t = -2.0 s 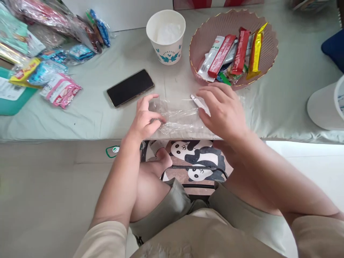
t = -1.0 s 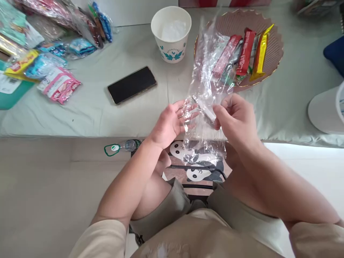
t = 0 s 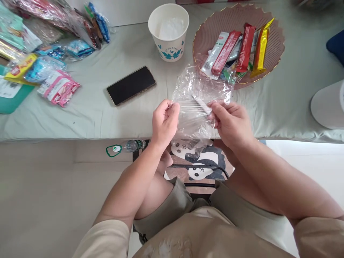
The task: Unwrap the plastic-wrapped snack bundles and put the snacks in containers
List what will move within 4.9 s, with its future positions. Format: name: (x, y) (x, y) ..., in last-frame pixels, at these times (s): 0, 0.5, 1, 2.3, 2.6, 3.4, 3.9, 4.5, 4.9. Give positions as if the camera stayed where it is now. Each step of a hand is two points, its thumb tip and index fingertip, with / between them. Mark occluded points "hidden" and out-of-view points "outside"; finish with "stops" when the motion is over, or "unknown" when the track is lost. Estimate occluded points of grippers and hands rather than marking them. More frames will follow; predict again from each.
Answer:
clear plastic wrap sheet: (196, 108) (203, 100) (204, 111) (184, 110) (186, 144) (195, 101) (198, 109) (191, 115) (193, 110)
left hand: (179, 102)/(174, 116) (188, 119)/(174, 97) (186, 154)/(175, 138) (172, 99)/(163, 94) (187, 111)/(177, 100) (188, 110)/(183, 108) (181, 113)/(177, 110) (178, 114)/(174, 104) (195, 118)/(196, 105)
right hand: (208, 102)/(208, 109) (216, 116)/(236, 77) (227, 152)/(257, 114) (202, 108)/(197, 93) (189, 131)/(189, 112) (201, 105)/(207, 110) (206, 104)/(205, 103) (197, 118)/(198, 111) (197, 114)/(195, 113)

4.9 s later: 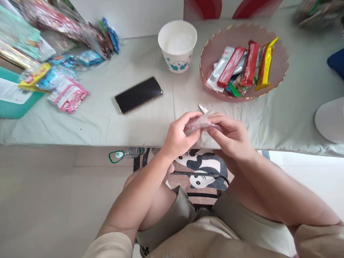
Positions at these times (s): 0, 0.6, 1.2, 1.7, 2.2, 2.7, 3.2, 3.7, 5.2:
white utility knife: (204, 110) (204, 110) (204, 110) (204, 110) (207, 114) (210, 118) (228, 122) (196, 132) hidden
bundle of brown snack packets: (100, 42) (100, 42) (100, 42) (110, 59) (159, 88) (154, 105) (179, 114) (177, 114) (195, 123)
green and blue wrapped snack bundle: (111, 36) (111, 36) (111, 36) (120, 64) (144, 83) (182, 111) stops
left hand: (202, 130)/(204, 118) (171, 114)/(168, 108) (137, 104)/(139, 106) (133, 108)/(133, 110) (128, 94)/(138, 97) (154, 104)/(154, 96) (190, 114)/(175, 93) (174, 106)/(167, 99) (196, 118)/(195, 105)
right hand: (205, 127)/(203, 126) (178, 36)/(176, 41) (83, 42)/(91, 21) (98, 59)/(100, 51) (142, 90)/(149, 86) (208, 121)/(208, 116) (220, 123)/(221, 126) (193, 145)/(199, 150) (220, 131)/(222, 124)

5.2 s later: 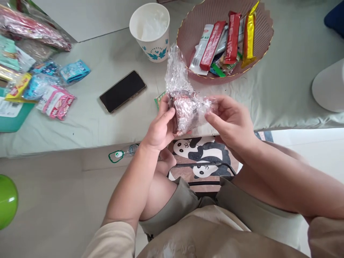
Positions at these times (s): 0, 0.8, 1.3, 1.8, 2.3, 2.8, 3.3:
bundle of brown snack packets: (183, 112) (180, 111) (176, 112) (175, 108) (184, 114) (192, 116) (201, 118)
clear plastic wrap sheet: (182, 85) (187, 112) (167, 88) (166, 79) (187, 96) (192, 120) (197, 142)
left hand: (176, 106)/(176, 93) (187, 111)/(176, 94) (167, 105)/(170, 98) (183, 111)/(168, 96) (194, 129)/(180, 100) unknown
right hand: (202, 115)/(203, 108) (186, 122)/(195, 114) (191, 117)/(193, 113) (206, 113)/(211, 118) (200, 109)/(209, 99) (205, 153)/(189, 143) (197, 122)/(202, 109)

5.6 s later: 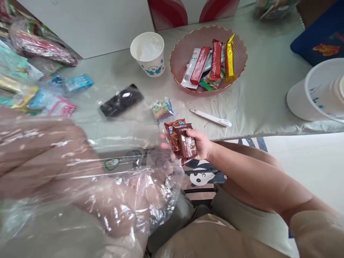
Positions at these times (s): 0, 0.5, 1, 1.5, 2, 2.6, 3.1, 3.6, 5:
bundle of brown snack packets: (181, 140) (206, 122) (192, 73) stops
clear plastic wrap sheet: hidden (99, 158) (98, 157) (143, 138) (146, 129) (140, 127) (141, 131) (144, 130) (164, 116)
right hand: (185, 131)/(165, 132) (197, 109)/(189, 104) (164, 118)/(164, 73) (182, 114)/(185, 115) (190, 118)/(190, 121) (176, 133)/(181, 133) (177, 131)/(178, 133) (191, 114)/(193, 131) (203, 117)/(195, 117)

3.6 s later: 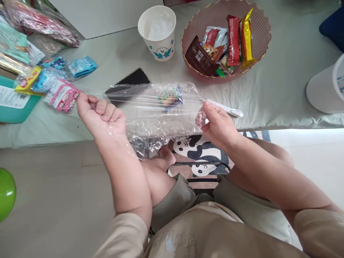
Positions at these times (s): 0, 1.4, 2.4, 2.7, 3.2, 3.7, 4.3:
clear plastic wrap sheet: (153, 115) (176, 99) (188, 123) (190, 129) (191, 131) (193, 126) (193, 132)
left hand: (83, 94)/(93, 103) (194, 107)/(198, 111) (200, 103)/(199, 122) (198, 105)/(198, 117) (213, 110)/(196, 123) (203, 103)/(190, 116) (208, 106)/(194, 119)
right hand: (206, 97)/(204, 118) (222, 98)/(210, 101) (208, 105)/(203, 119) (202, 113)/(202, 122) (198, 116)/(199, 122) (210, 103)/(202, 111) (201, 115)/(200, 124)

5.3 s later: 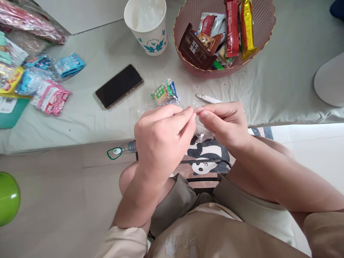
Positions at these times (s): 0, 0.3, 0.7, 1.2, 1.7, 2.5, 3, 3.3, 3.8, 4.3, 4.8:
clear plastic wrap sheet: (198, 129) (192, 132) (186, 138) (180, 139) (175, 139) (173, 134) (174, 138) (174, 137) (173, 131) (176, 135) (177, 134)
left hand: (194, 113)/(200, 120) (194, 114)/(200, 122) (193, 108)/(188, 112) (189, 127)/(172, 126) (182, 127)/(174, 124) (180, 117)/(166, 118) (185, 124)/(172, 120) (185, 124)/(176, 121) (167, 98)/(150, 114) (191, 115)/(185, 116) (190, 119)/(179, 120)
right hand: (198, 114)/(189, 121) (196, 117)/(190, 123) (195, 116)/(189, 122) (182, 128)/(189, 128) (179, 126)/(187, 127) (180, 118)/(191, 122) (180, 121)/(190, 123) (179, 121)/(189, 123) (183, 114)/(193, 120) (183, 119)/(195, 123) (181, 120)/(195, 122)

